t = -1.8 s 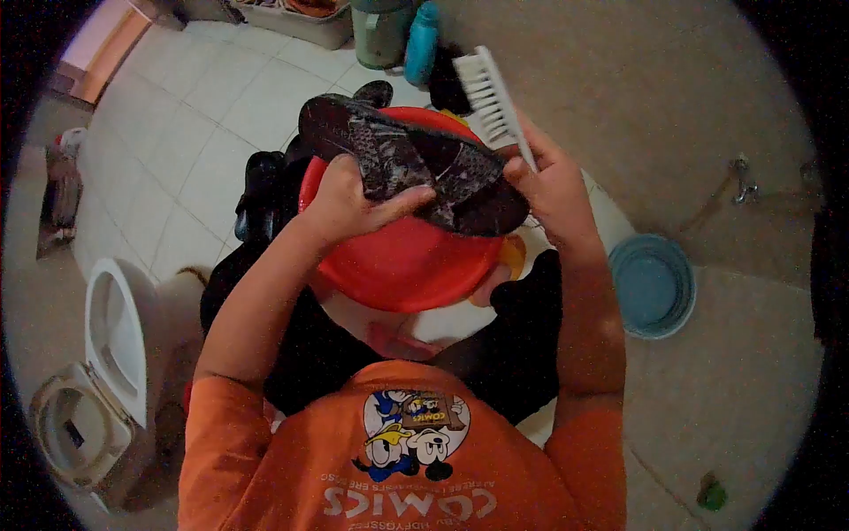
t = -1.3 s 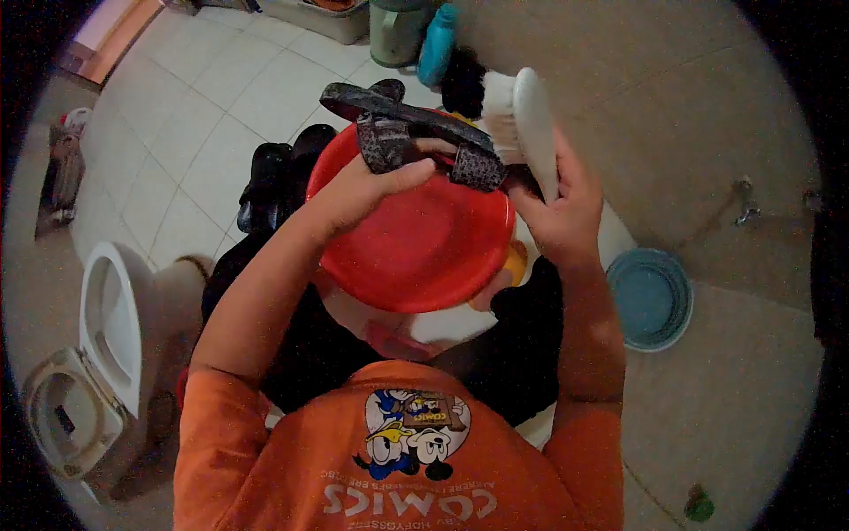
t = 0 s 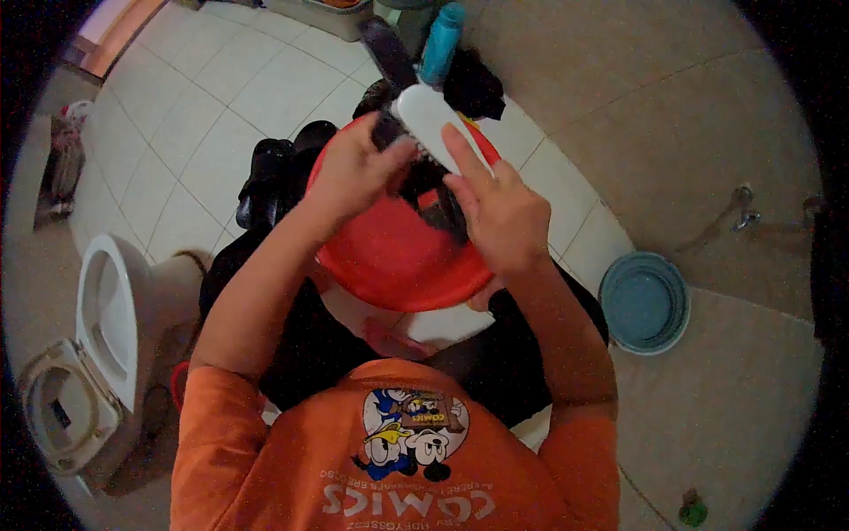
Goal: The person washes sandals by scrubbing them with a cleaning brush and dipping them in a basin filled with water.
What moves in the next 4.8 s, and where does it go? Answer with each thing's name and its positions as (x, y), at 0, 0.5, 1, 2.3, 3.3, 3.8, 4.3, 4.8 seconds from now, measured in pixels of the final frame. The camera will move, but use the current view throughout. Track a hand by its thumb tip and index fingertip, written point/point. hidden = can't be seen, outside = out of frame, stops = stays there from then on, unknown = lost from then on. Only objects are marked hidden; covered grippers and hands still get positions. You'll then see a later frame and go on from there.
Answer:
white scrubbing brush: (438, 127) (490, 87) (489, 103) (455, 113) (433, 141) (412, 194) (426, 115) (405, 165)
brown patterned strap sandal: (409, 133) (450, 154) (452, 175) (435, 171) (390, 137) (360, 116) (385, 147) (419, 125)
left hand: (415, 139)/(406, 138) (433, 201)/(434, 185) (407, 197)/(421, 185) (406, 185)/(412, 172) (395, 168)/(408, 140) (390, 159)/(381, 117) (403, 164)/(415, 135) (413, 169)/(415, 147)
right hand: (459, 184)/(451, 134) (506, 155)/(515, 102) (527, 148)/(532, 98) (475, 153)/(474, 113) (472, 194)/(464, 144) (447, 248)/(442, 193) (447, 185)/(457, 123) (434, 221)/(423, 170)

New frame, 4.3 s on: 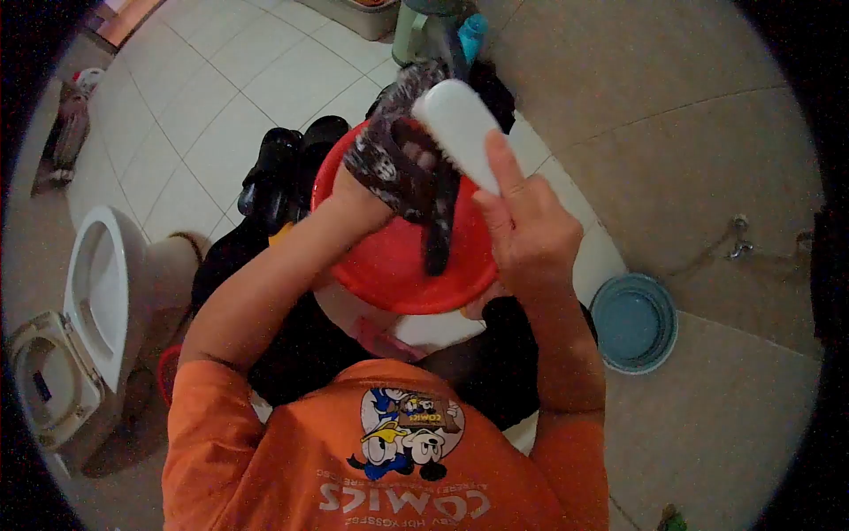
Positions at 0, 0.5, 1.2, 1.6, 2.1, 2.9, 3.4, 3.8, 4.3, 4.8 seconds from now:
white scrubbing brush: (462, 129) (431, 173) (416, 145) (454, 122) (494, 110) (441, 118) (469, 116) (463, 122) (460, 137) (452, 136)
brown patterned strap sandal: (409, 153) (441, 134) (453, 150) (446, 180) (448, 132) (421, 112) (420, 122) (417, 123) (423, 135) (416, 147)
left hand: (424, 171)/(440, 144) (431, 177)/(435, 156) (444, 192)/(451, 161) (464, 199)/(485, 174) (438, 109)/(460, 87) (395, 88)/(430, 70) (397, 90)/(440, 78) (402, 88)/(452, 80) (424, 98)/(466, 94) (423, 105)/(470, 103)
right hand: (472, 198)/(492, 141) (452, 230)/(449, 180) (439, 208)/(437, 153) (444, 185)/(475, 132) (452, 166)/(486, 120) (458, 173)/(462, 128) (478, 168)/(486, 127) (475, 176)/(482, 132) (473, 187)/(484, 141) (473, 186)/(477, 141)

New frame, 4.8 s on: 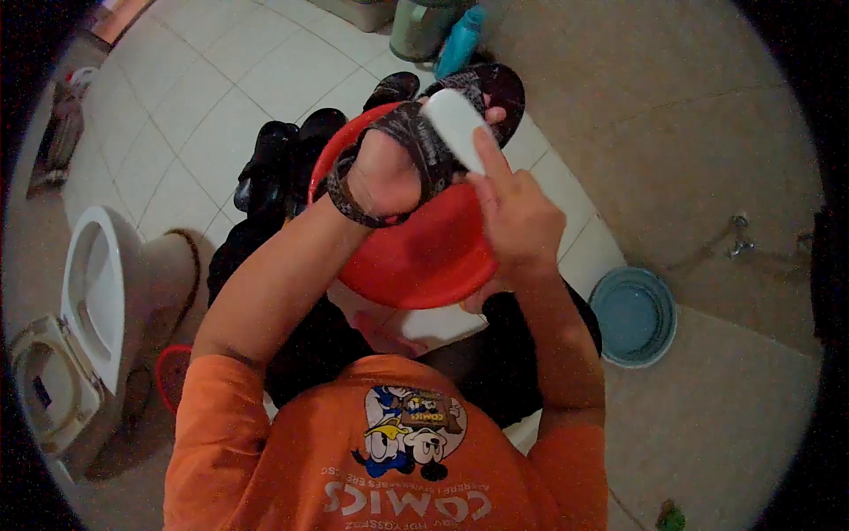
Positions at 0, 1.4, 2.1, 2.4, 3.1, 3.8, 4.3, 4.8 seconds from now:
white scrubbing brush: (459, 129) (442, 153) (438, 140) (430, 142) (480, 104) (452, 110) (470, 113) (446, 114)
brown patterned strap sandal: (422, 139) (385, 130) (420, 127) (414, 127) (425, 151) (424, 154) (493, 136) (434, 126)
left hand: (430, 96)/(479, 95) (459, 136)/(469, 131) (410, 77)/(475, 81) (415, 82)/(468, 80) (418, 107)/(469, 110) (447, 135)/(470, 128) (431, 116)/(474, 119) (396, 100)/(436, 94)
right hand: (480, 180)/(485, 134) (474, 209)/(471, 161) (463, 201)/(456, 157) (462, 193)/(457, 151) (488, 153)/(499, 107) (440, 171)/(461, 151) (451, 165)/(471, 145) (465, 162)/(466, 120)

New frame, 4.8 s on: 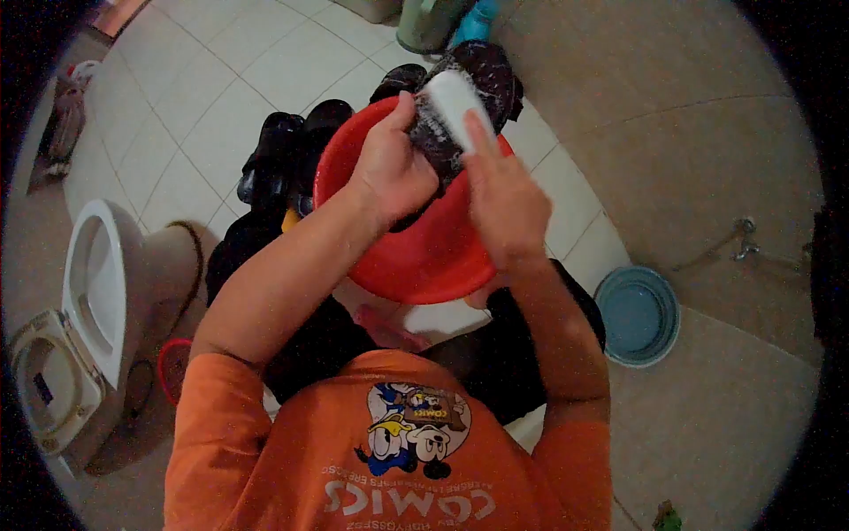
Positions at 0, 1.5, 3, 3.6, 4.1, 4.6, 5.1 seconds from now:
white scrubbing brush: (458, 110) (458, 126) (469, 112) (450, 92) (471, 124) (566, 86) (496, 98)
brown patterned strap sandal: (444, 122) (447, 136) (419, 202) stops
black slide sandal: (324, 126) (324, 126) (328, 119) (372, 40) (516, 87) (546, 114) (472, 107)
left hand: (405, 94)/(446, 89) (414, 117)/(443, 113) (320, 124)/(327, 127) (338, 53)/(352, 45) (426, 72)/(488, 75) (489, 87)/(531, 106) (498, 147)/(495, 157)
right hand: (476, 160)/(478, 117) (478, 172)/(476, 138) (487, 145)/(492, 115) (471, 139)/(472, 103) (492, 177)/(492, 131) (566, 141)/(580, 101) (505, 156)/(507, 112)

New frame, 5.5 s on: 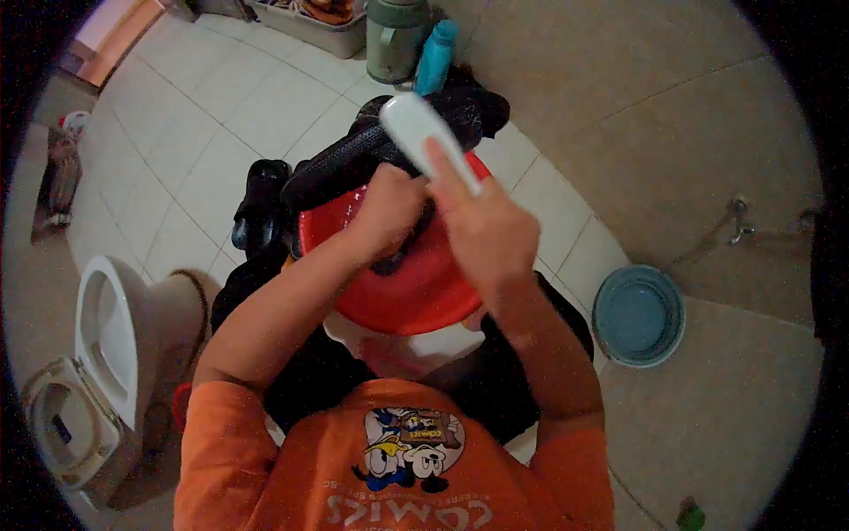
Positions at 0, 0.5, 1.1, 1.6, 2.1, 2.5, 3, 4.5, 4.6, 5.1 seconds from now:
white scrubbing brush: (423, 135) (420, 135) (494, 99) (433, 138) (439, 126) (453, 120) (423, 142) (438, 212) (440, 211) (449, 206)
brown patterned strap sandal: (403, 246) (403, 246) (403, 246) (403, 246) (403, 246) (403, 246) (403, 246) (403, 246) (403, 246) (418, 219)
black slide sandal: (391, 146) (390, 142) (400, 137) (418, 113) (403, 122) (402, 153) (399, 155) (360, 227) (363, 230) (379, 228)
left hand: (443, 167)/(444, 183) (431, 175)/(437, 169) (435, 156)/(443, 149) (361, 108)/(415, 100) (345, 106)/(387, 91) (354, 124)/(392, 113) (355, 132)/(390, 124) (376, 230)/(364, 234) (385, 245)/(371, 241) (383, 222)/(385, 231)
right hand: (444, 196)/(435, 151) (446, 187)/(437, 145) (501, 153)/(509, 110) (457, 199)/(451, 154) (448, 181)/(458, 135) (458, 166)/(481, 121) (435, 191)/(455, 142) (437, 233)/(445, 219) (439, 229)/(443, 217) (433, 219)/(422, 223)

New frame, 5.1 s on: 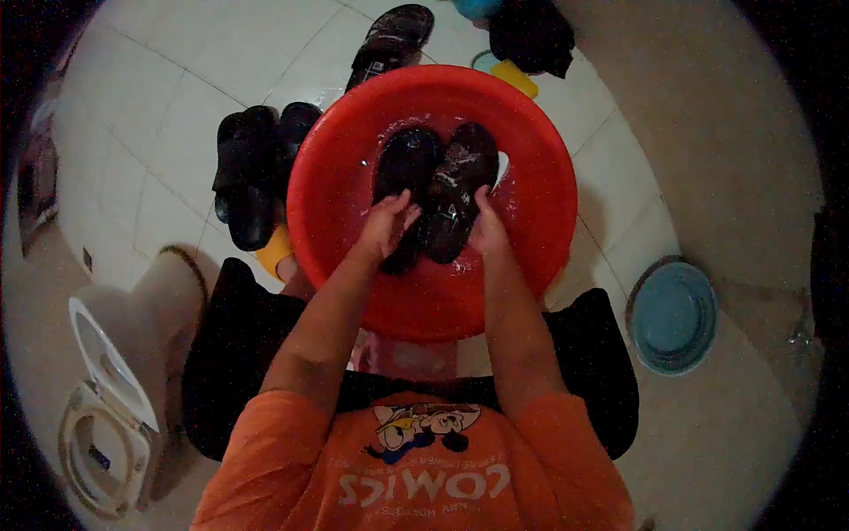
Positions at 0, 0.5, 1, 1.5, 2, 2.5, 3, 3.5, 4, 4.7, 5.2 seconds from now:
white scrubbing brush: (500, 167) (500, 172) (484, 186) (469, 201) (438, 229) (452, 216) (467, 223) (484, 212) (474, 204) (437, 264) (430, 291)
brown patterned strap sandal: (459, 190) (465, 197) (450, 199) (450, 208) (454, 218) (441, 233) (428, 234) (436, 220) (424, 232) (446, 279) (450, 285)
black slide sandal: (403, 186) (391, 210) stops
left hand: (410, 192)/(412, 201) (425, 216)/(412, 220) (432, 179)/(446, 189) (425, 184)/(451, 186) (414, 200)/(440, 205) (425, 224)/(425, 229) (417, 259)/(383, 247) (413, 256)/(392, 230) (415, 266)/(392, 237) (435, 275)/(423, 269) (444, 286)/(428, 285)
right hand: (479, 185)/(462, 184) (476, 186)/(479, 184) (457, 202)/(471, 201) (474, 227)/(484, 207) (446, 248)/(444, 224) (453, 232)/(458, 212) (449, 227)/(466, 221) (465, 224)/(467, 223) (468, 219)/(477, 208) (433, 291)/(436, 274) (435, 338)/(455, 303)

